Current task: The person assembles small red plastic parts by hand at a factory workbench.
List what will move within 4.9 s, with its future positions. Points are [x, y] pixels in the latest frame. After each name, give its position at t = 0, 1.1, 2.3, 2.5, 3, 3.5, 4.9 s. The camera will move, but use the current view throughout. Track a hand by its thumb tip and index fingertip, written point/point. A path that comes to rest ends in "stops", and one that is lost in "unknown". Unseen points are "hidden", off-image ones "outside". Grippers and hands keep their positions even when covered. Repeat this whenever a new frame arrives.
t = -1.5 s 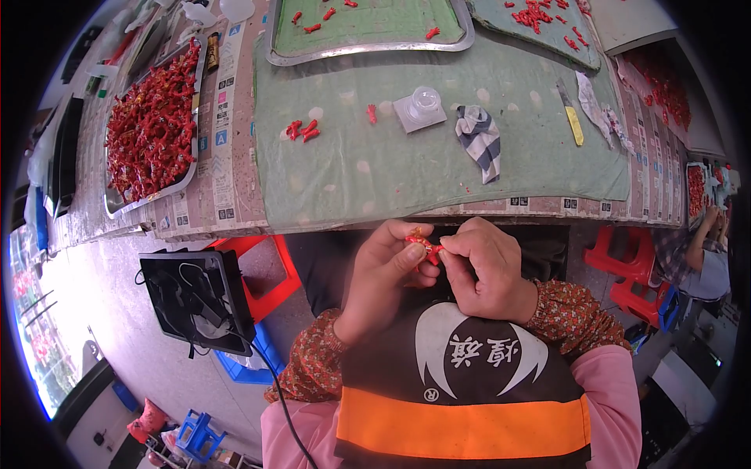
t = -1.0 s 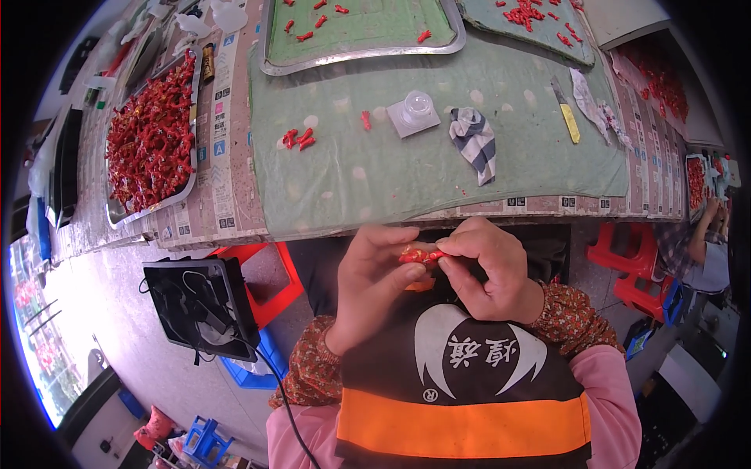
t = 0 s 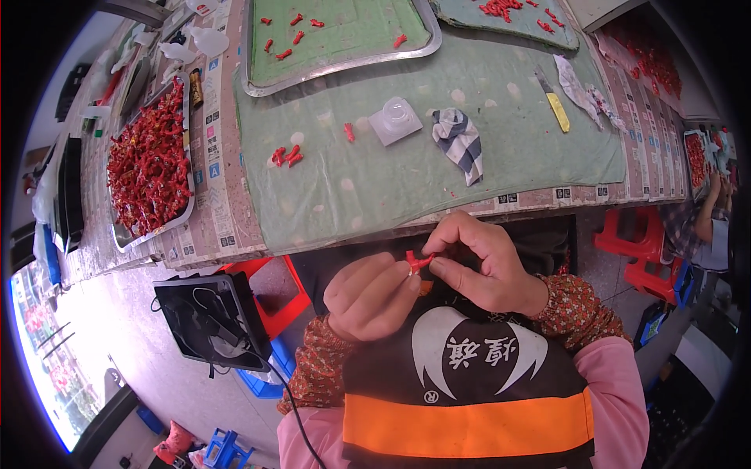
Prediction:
red toy figure: [415, 263] [373, 233] [386, 231] [386, 230] [395, 237] [401, 234] hidden
left hand: [408, 279]/[414, 281] [369, 244]/[359, 228] [380, 249]/[370, 234] [380, 246]/[370, 230] [385, 247]/[381, 229] [388, 237]/[388, 226] [294, 198]/[290, 187]
right hand: [437, 266]/[434, 253] [433, 241]/[426, 222] [414, 246]/[420, 238] [419, 244]/[421, 234] [413, 217]/[406, 205] [411, 216]/[408, 212] [618, 100]/[623, 91]

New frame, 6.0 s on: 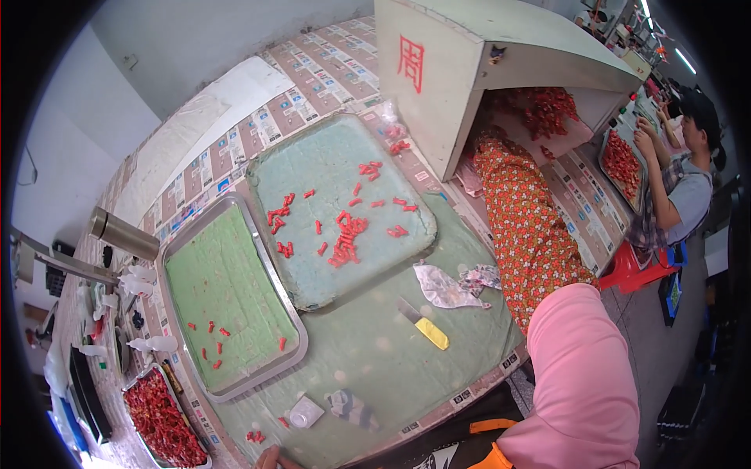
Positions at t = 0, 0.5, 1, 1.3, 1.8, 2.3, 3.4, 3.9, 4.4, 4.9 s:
handful of red toy bodies: hidden hidden hidden hidden hidden [504, 110] [359, 347] [350, 343] [366, 343] [361, 338]
right hand: [432, 108]/[443, 81] [415, 102]/[426, 76] [427, 95]/[439, 70] [447, 95]/[461, 71] [464, 88]/[476, 66] [501, 82]/[496, 81] [371, 347]/[358, 326] [392, 382]/[364, 362] [406, 366]/[390, 320] [422, 352]/[410, 349]

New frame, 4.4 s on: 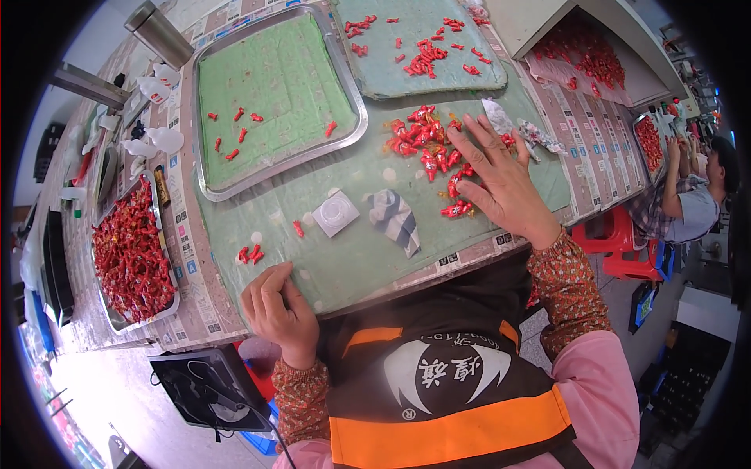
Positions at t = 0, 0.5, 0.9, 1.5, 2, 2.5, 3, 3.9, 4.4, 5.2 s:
red toy figure: [455, 184] [455, 184] [453, 187] [386, 285] [372, 286] [353, 288] [341, 279] stops
small red plastic limb: hidden hidden hidden hidden hidden hidden [400, 61] [376, 209] [348, 208] [350, 204]
left hand: [283, 279]/[286, 269] [280, 279]/[284, 268] [280, 285]/[282, 275] [388, 303]/[369, 268] [379, 298]/[377, 285] [355, 299]/[356, 287] [341, 292]/[340, 272] [334, 289]/[334, 271] stops
right hand: [457, 187]/[453, 134] [478, 174]/[470, 163] [470, 187]/[454, 176] [405, 289]/[395, 278] [388, 281]/[379, 276] [441, 97]/[438, 89] [412, 68]/[412, 65] [391, 209]/[385, 200] [363, 207]/[359, 199] [364, 206]/[360, 199]

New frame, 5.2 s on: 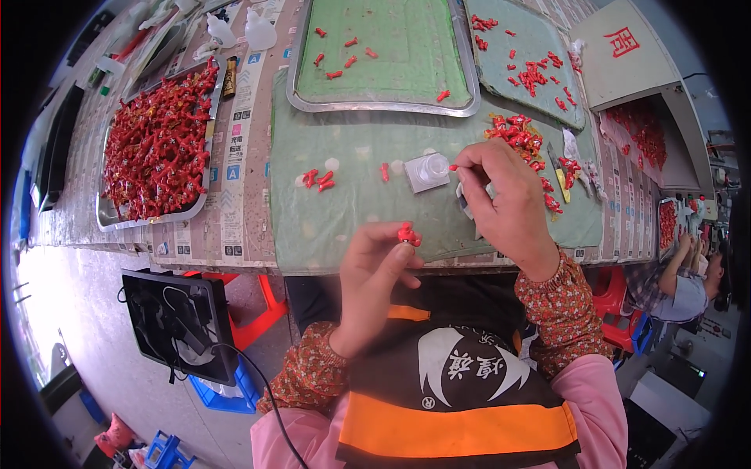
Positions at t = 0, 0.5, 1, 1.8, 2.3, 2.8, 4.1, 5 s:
red toy figure: [408, 236] [402, 240] [409, 253] [418, 268] [403, 270] hidden [417, 316] [410, 307]
small red plastic limb: [453, 168] [425, 243] [418, 253] hidden hidden hidden hidden hidden
left hand: [403, 245]/[404, 227] [400, 249]/[392, 233] [410, 265]/[394, 246] [401, 267]/[413, 259] [396, 266]/[399, 264] [355, 240]/[359, 232] [399, 296]/[412, 296] [390, 279]/[396, 269]
right hand: [465, 175]/[467, 167] [439, 245]/[439, 235] [430, 259]/[433, 251] [430, 270]/[437, 267] [413, 266]/[420, 264] [421, 284]/[424, 276] [437, 330]/[439, 321] [434, 329]/[437, 316]

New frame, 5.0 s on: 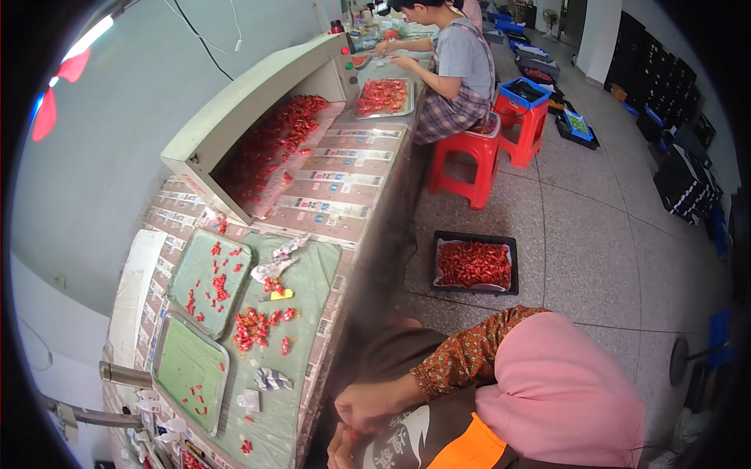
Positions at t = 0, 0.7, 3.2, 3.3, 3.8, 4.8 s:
red toy figure: [352, 433] [361, 434] [328, 436] [326, 440] [305, 436] [267, 461]
left hand: [335, 433]/[336, 424] [365, 436]/[354, 432] unknown
right hand: [357, 432]/[351, 425] [357, 430]/[357, 424] [323, 429]/[320, 423] [321, 431]/[316, 427] [294, 431]/[297, 426] [212, 357]/[220, 348]

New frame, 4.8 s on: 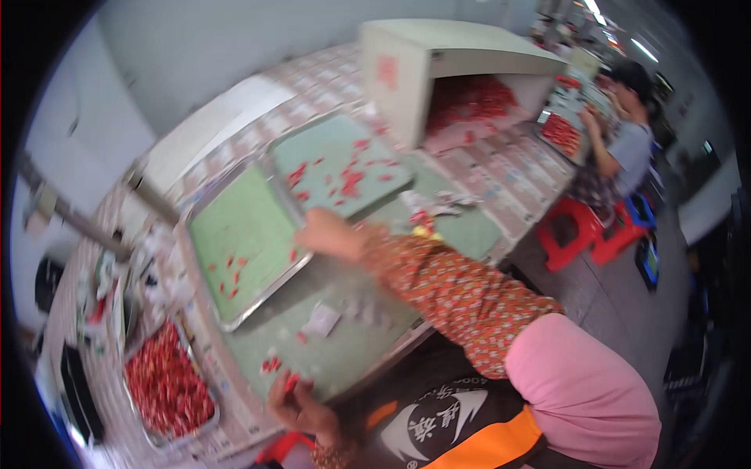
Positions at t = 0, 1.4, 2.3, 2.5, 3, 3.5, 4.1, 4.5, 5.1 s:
red toy figure: [291, 382] [288, 375] [292, 378] [294, 372] [296, 369] [332, 368] [381, 384] [402, 395] [410, 401]
metal tray with green liner: [246, 238] [542, 178] [526, 171] [531, 170] stops
left hand: [297, 385]/[284, 380] [292, 380]/[283, 372] [296, 383]/[286, 376] [296, 377]/[287, 369] [301, 371]/[291, 366] [332, 375]/[325, 367] [381, 386]/[366, 380] [393, 401]/[392, 396] [400, 407]/[402, 404]
right hand: [301, 237]/[313, 233] [575, 217]/[571, 220] [560, 204]/[557, 210] [568, 204]/[565, 212] [562, 209]/[559, 217] [550, 207]/[546, 201] [395, 377]/[389, 374] [403, 383]/[406, 380] [410, 391]/[415, 389]

